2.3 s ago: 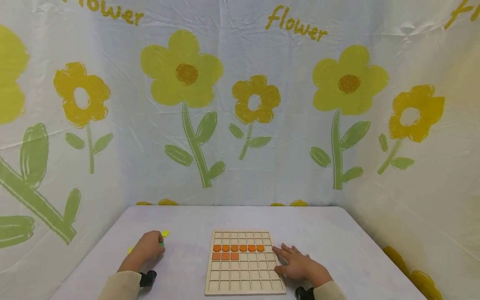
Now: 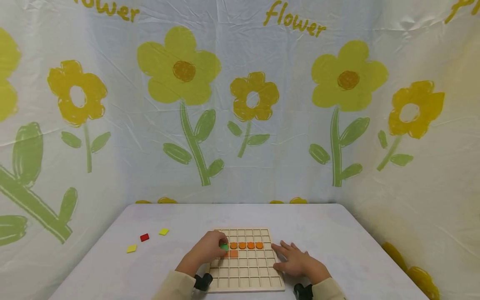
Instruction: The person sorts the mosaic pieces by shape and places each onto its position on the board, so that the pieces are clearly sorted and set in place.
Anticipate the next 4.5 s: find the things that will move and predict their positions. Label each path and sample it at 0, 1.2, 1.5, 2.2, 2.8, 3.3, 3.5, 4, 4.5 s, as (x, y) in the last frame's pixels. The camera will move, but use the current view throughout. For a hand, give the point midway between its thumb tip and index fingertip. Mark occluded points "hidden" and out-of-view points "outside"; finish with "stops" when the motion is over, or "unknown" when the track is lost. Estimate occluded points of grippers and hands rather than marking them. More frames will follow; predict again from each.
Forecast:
green square tile: (224, 247) (243, 252) stops
left hand: (228, 251) (244, 257) (245, 257) (244, 255) (230, 250) (217, 247) (210, 246) (192, 245) (173, 244)

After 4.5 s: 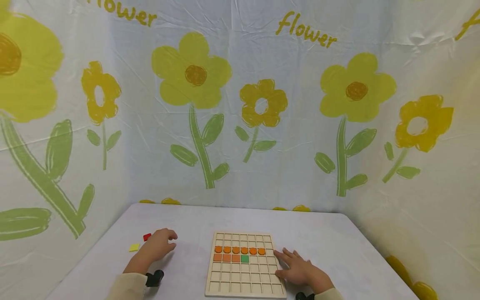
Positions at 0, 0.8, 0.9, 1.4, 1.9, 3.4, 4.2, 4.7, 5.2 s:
yellow square tile: (134, 247) (134, 247) (134, 247) (134, 247) (136, 249) (167, 243) (201, 248) (215, 249) (225, 252)
left hand: (175, 245) (147, 244) (145, 245) (135, 248) (133, 252) (167, 246) (203, 251) (218, 253) (228, 255)

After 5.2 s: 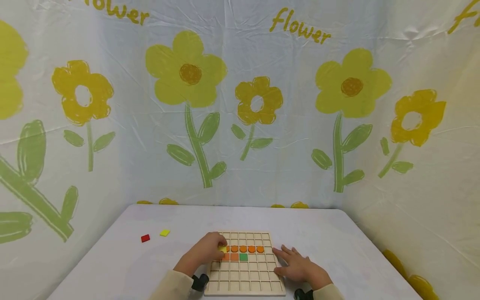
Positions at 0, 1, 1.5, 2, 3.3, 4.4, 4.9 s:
yellow square tile: (223, 249) (247, 252) (253, 257) stops
left hand: (226, 252) (250, 255) (254, 258) (255, 260) (246, 252) (212, 243) (193, 242)

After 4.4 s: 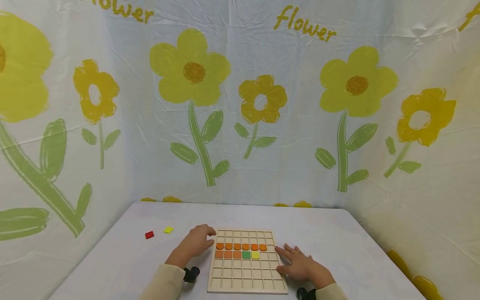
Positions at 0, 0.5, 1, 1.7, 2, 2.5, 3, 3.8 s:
red square tile: (149, 234) (149, 234) (149, 234) hidden hidden hidden hidden (178, 234)
left hand: (215, 241) (197, 239) (182, 238) (161, 235) (156, 236) (152, 236) (154, 237) (179, 238)

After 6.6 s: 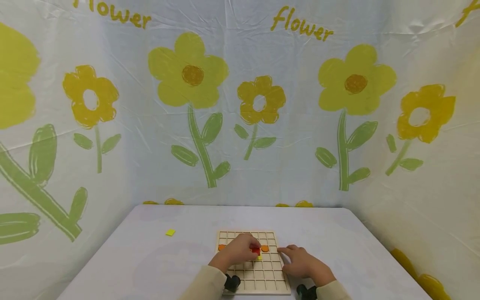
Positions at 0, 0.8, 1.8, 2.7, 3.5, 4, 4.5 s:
red square tile: (256, 251) (266, 253) stops
left hand: (260, 255) (269, 256) (269, 261) (246, 247) (205, 240) (190, 239) (173, 234)

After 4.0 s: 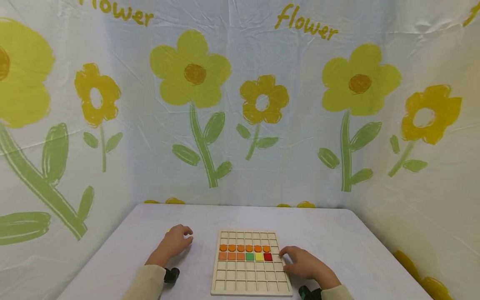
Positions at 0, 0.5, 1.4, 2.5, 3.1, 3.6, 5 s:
yellow square tile: (172, 232) (172, 232) (174, 231) (189, 232) (220, 241) (244, 249) (272, 257)
left hand: (191, 239) (174, 233) (171, 235) (191, 236) (222, 245) (247, 254) (274, 259)

